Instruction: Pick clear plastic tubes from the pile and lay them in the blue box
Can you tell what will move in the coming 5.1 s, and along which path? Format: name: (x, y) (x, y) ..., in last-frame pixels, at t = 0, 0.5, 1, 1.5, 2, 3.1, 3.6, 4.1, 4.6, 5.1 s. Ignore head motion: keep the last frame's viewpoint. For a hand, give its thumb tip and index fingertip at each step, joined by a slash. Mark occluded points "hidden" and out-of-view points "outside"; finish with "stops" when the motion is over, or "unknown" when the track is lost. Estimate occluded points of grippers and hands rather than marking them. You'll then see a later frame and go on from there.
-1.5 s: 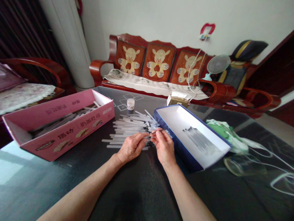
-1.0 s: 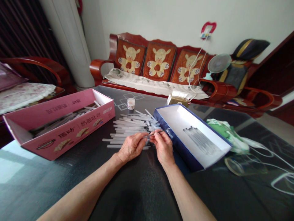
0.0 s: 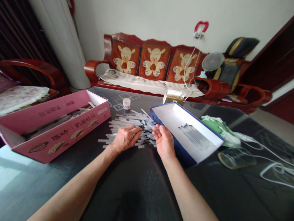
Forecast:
clear plastic tube: (138, 131) (141, 133) (131, 129) (132, 128) (133, 128) (133, 128) (134, 128) (143, 132) stops
left hand: (140, 134)/(142, 130) (141, 136)/(146, 132) (135, 129)/(138, 124) (136, 129)/(137, 125) (136, 129)/(137, 126) (136, 129)/(137, 126) (137, 130)/(139, 127) (144, 136)/(147, 132) stops
right hand: (161, 126)/(161, 127) (147, 131)/(145, 132) (148, 138)/(145, 138) (159, 137)/(155, 138) (154, 138)/(151, 139) (150, 142)/(147, 143) (148, 140)/(146, 141) (149, 132)/(148, 129) (148, 133)/(146, 131) (148, 134)/(146, 132)

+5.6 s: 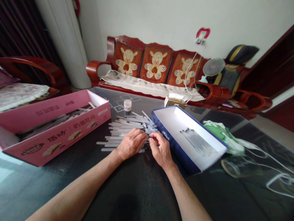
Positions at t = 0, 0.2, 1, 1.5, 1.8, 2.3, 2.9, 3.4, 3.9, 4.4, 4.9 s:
clear plastic tube: (145, 136) (145, 137) (147, 138) (146, 138) (142, 135) (137, 123) (142, 131) (148, 134) (142, 128) (141, 127) (144, 131)
left hand: (146, 139)/(148, 137) (146, 141)/(149, 140) (147, 142)/(149, 140) (147, 142)/(147, 142) (144, 136)/(143, 136) (138, 126)/(140, 121) (144, 137)/(147, 132) (144, 140)/(150, 133) (141, 135)/(145, 127) (139, 133)/(144, 126) (144, 138)/(147, 131)
right hand: (151, 138)/(149, 137) (152, 136)/(150, 143) (152, 137)/(151, 145) (150, 137)/(150, 146) (160, 129)/(155, 137) (158, 145)/(156, 147) (158, 142)/(156, 142) (155, 135)/(153, 132) (156, 147)/(152, 147) (144, 152)/(142, 152) (157, 133)/(156, 128)

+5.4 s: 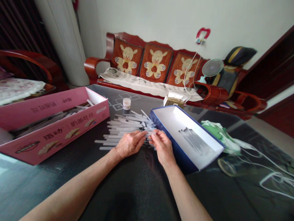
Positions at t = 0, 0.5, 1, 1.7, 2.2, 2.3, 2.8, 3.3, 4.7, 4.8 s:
left hand: (144, 138)/(147, 133) (144, 138)/(143, 141) (144, 139)/(142, 142) (144, 140)/(142, 142) (145, 139)/(144, 139) (145, 138)/(145, 136) (139, 132)/(143, 125) (137, 131)/(141, 125) (138, 131)/(142, 124) (137, 131)/(139, 120)

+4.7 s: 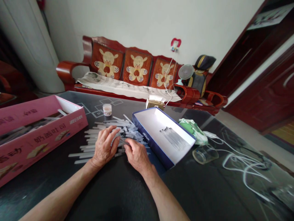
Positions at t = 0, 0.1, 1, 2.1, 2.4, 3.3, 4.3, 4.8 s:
clear plastic tube: (124, 142) (127, 136) (165, 134) hidden hidden hidden hidden hidden
left hand: (117, 137)/(120, 130) (116, 137)/(116, 126) (108, 132)/(110, 124) (107, 139)/(110, 134) (106, 137)/(109, 133) (115, 145)/(119, 140) (112, 141)/(114, 137) (113, 142)/(116, 137)
right hand: (126, 145)/(123, 141) (131, 139)/(128, 136) (160, 133)/(158, 130) (131, 145)/(128, 146) (127, 151)/(124, 152) (124, 151)/(123, 149) (142, 135)/(142, 134) (128, 144)/(124, 140)

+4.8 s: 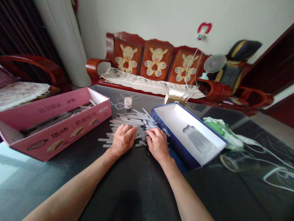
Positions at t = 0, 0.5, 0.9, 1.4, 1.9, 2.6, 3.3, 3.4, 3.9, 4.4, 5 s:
clear plastic tube: hidden (144, 134) (140, 128) (125, 134) (126, 133) (137, 131) (141, 135) (142, 135) (140, 134) (141, 136) (142, 137)
small black pen tip: (148, 153) (148, 153) (148, 153) (148, 153) (148, 153) (148, 153) (148, 153) (148, 153) (148, 153) (146, 138) (145, 138)
thin pen refill: hidden hidden hidden hidden (150, 135) (154, 130) (146, 134) hidden hidden hidden hidden
left hand: (135, 133)/(138, 129) (141, 137)/(142, 132) (134, 126)/(132, 121) (132, 123)/(131, 116) (134, 124)/(134, 125) (140, 134)/(141, 132) (143, 139)/(146, 135) (142, 138)/(145, 133) (141, 138)/(144, 131) (142, 138)/(144, 135) (143, 140)/(145, 137)
right hand: (148, 137)/(145, 132) (150, 135)/(146, 132) (151, 134)/(151, 133) (146, 145)/(144, 147) (151, 138)/(149, 139) (160, 128)/(156, 128) (147, 135)/(145, 131) (152, 131)/(152, 127) (146, 145)/(147, 148) (147, 137)/(147, 136) (145, 137)/(146, 134)

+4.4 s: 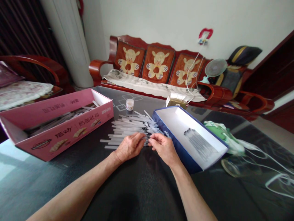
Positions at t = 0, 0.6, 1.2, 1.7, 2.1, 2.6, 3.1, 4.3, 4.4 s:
right hand: (150, 140)/(149, 138) (148, 140)/(149, 136) (149, 139)/(148, 136) (149, 139)/(147, 136) (150, 138)/(149, 143) (150, 139)/(148, 142) (151, 139)/(150, 145) stops

